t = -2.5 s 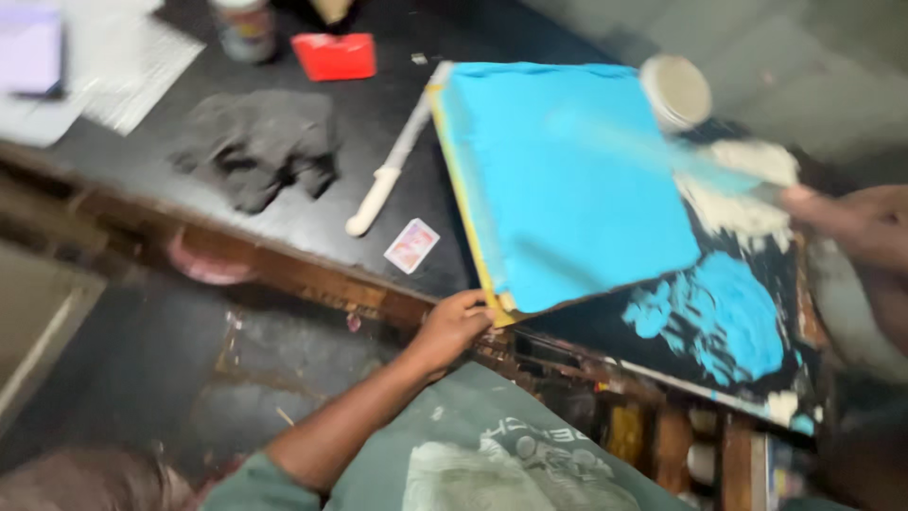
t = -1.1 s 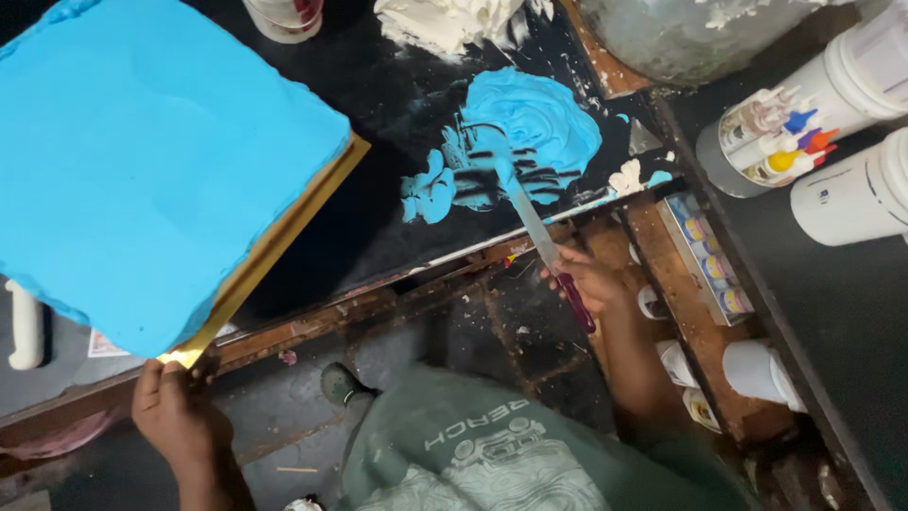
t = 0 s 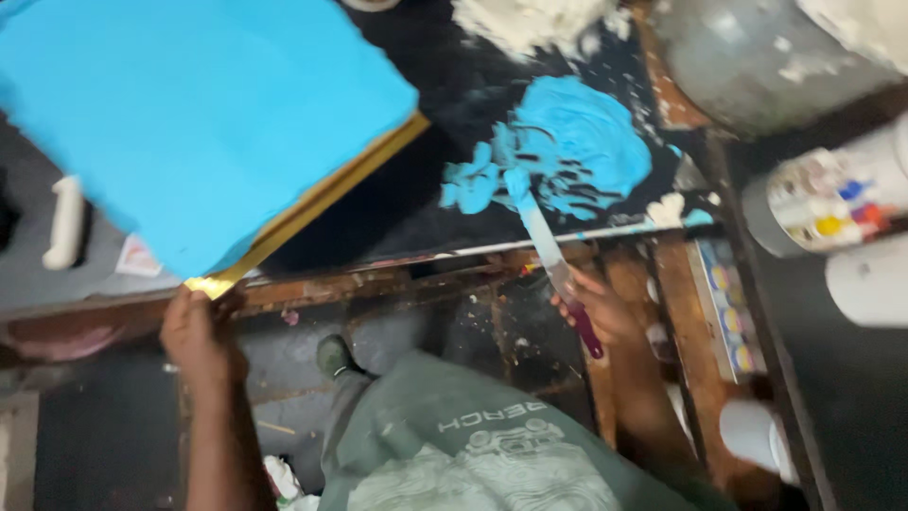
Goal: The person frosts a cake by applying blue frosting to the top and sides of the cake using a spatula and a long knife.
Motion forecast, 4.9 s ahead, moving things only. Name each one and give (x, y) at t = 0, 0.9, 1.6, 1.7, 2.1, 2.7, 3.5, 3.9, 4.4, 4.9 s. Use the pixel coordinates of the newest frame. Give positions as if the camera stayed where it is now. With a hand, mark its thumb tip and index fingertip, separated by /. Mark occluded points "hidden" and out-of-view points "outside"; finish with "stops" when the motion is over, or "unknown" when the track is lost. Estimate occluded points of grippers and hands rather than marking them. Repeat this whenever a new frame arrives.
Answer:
blue frosted square cake on gold board: (199, 121) (201, 134) (203, 142) (200, 141) (207, 148) (197, 155) (213, 150) (212, 135) (218, 141) (209, 142)
long metal spatula with maroon handle: (552, 261) (212, 287) (146, 278) (150, 279) (171, 292) (87, 246) outside (101, 194) (188, 283) outside
left hand: (199, 291)/(206, 268) (253, 313)/(268, 287) (270, 314)/(292, 298) (270, 315)/(293, 300) (273, 317)/(294, 294) (268, 317)/(291, 290) (284, 307)/(304, 284) (285, 302)/(303, 279) (278, 308)/(300, 284) (277, 300)/(299, 279)
right hand: (574, 286)/(561, 265) (314, 320)/(188, 291) (199, 312)/(143, 274) (190, 309)/(147, 272) (197, 312)/(162, 280) (129, 273)/(93, 235) outside (120, 234)/(144, 211) (213, 313)/(194, 282) outside

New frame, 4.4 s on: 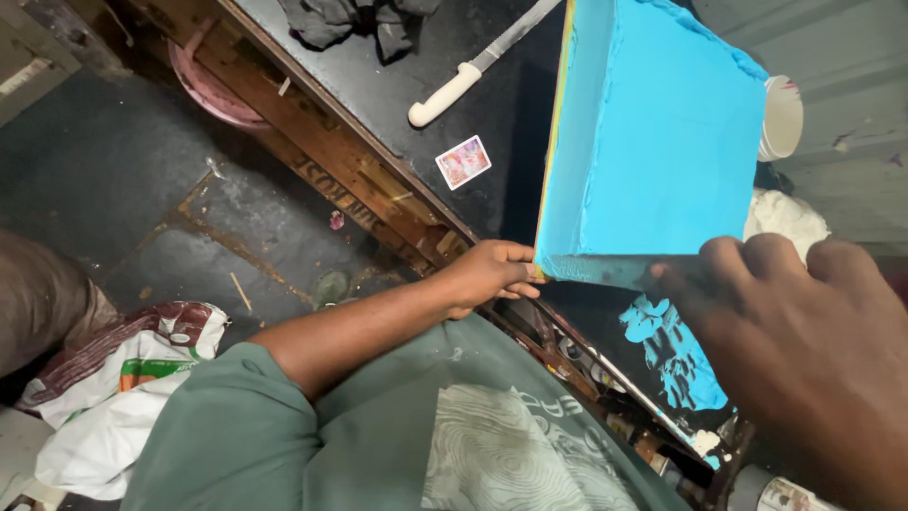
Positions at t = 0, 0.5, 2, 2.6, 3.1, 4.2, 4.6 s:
blue frosted square cake on gold board: (653, 149) (643, 141) (658, 151) (653, 141) (640, 126) (654, 149) (648, 155)
long metal spatula with maroon handle: (695, 274) (718, 34) (643, 381) (670, 429) (662, 411) (826, 265) (787, 104)
left hand: (532, 268)/(548, 264) (535, 261)/(549, 259) (492, 191)/(497, 183) (579, 267)/(576, 240) (554, 252)/(550, 231) (539, 246)/(544, 244) (544, 245)/(551, 242)
right hand: (719, 320)/(675, 267) (740, 57)/(708, 41) (630, 399)/(631, 385) (663, 438)/(678, 423) (652, 422)/(660, 409) (867, 311)/(833, 259) (786, 153)/(717, 95)

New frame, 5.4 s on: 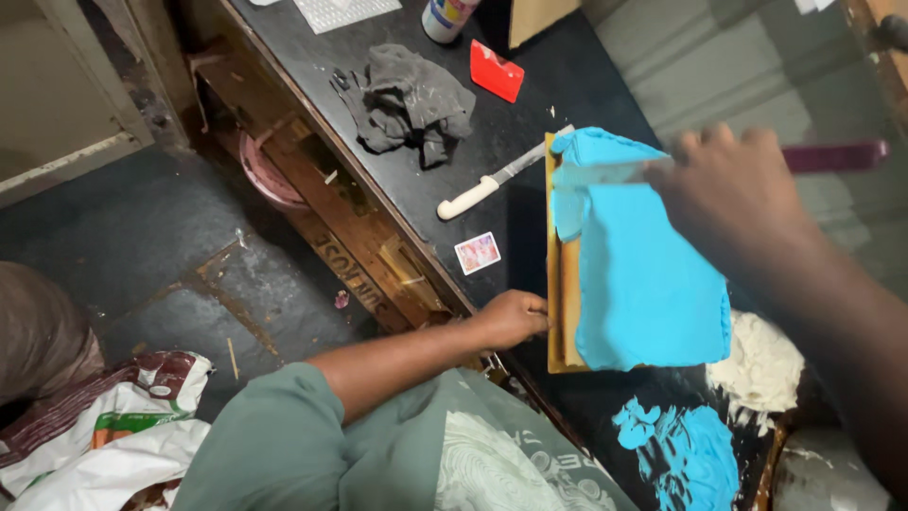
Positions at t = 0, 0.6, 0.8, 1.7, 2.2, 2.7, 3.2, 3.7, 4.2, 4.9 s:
blue frosted square cake on gold board: (636, 255) (636, 260) (633, 256) (641, 242) (653, 240) (638, 208) (641, 228) (622, 211) (626, 220) (638, 237)
long metal spatula with maroon handle: (688, 168) (681, 142) (667, 116) (707, 159) (859, 420) outside outside outside outside outside
left hand: (553, 323)/(552, 324) (556, 335)/(557, 331) (557, 332)/(559, 328) (555, 311)/(558, 306) (523, 318)/(526, 309) (539, 353)/(543, 339) (554, 330)/(554, 316) (541, 321)/(544, 313) (550, 333)/(552, 336) (532, 314)/(536, 320)
right hand: (688, 204)/(657, 173) (672, 169)/(646, 151) (655, 139)/(632, 131) (676, 182)/(664, 155) (801, 451)/(823, 432) outside outside outside outside outside

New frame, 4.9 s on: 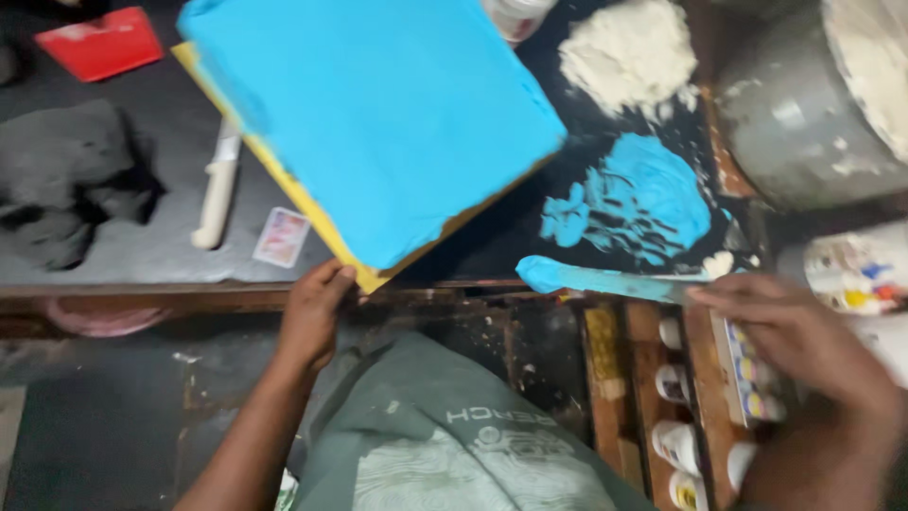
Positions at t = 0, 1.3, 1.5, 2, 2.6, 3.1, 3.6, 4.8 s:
blue frosted square cake on gold board: (372, 106) (357, 91) (360, 90) (361, 88) (373, 97) (363, 97) (364, 95) (337, 100)
long metal spatula with maroon handle: (695, 292) (372, 158) (371, 168) (336, 129) (265, 58) (407, 214) (386, 178) (550, 174)
left hand: (350, 270)/(364, 267) (367, 280)/(384, 260) (367, 280)/(385, 258) (359, 280)/(382, 258) (367, 279)/(391, 259) (332, 262)/(383, 257) (332, 261)/(379, 254) (341, 268)/(390, 261)
right hand: (744, 328)/(698, 296) (402, 219)/(359, 178) (381, 222)/(347, 183) (376, 214)/(302, 152) (277, 127)/(275, 99) (447, 265)/(411, 239) (418, 224)/(389, 183) (616, 184)/(549, 146)

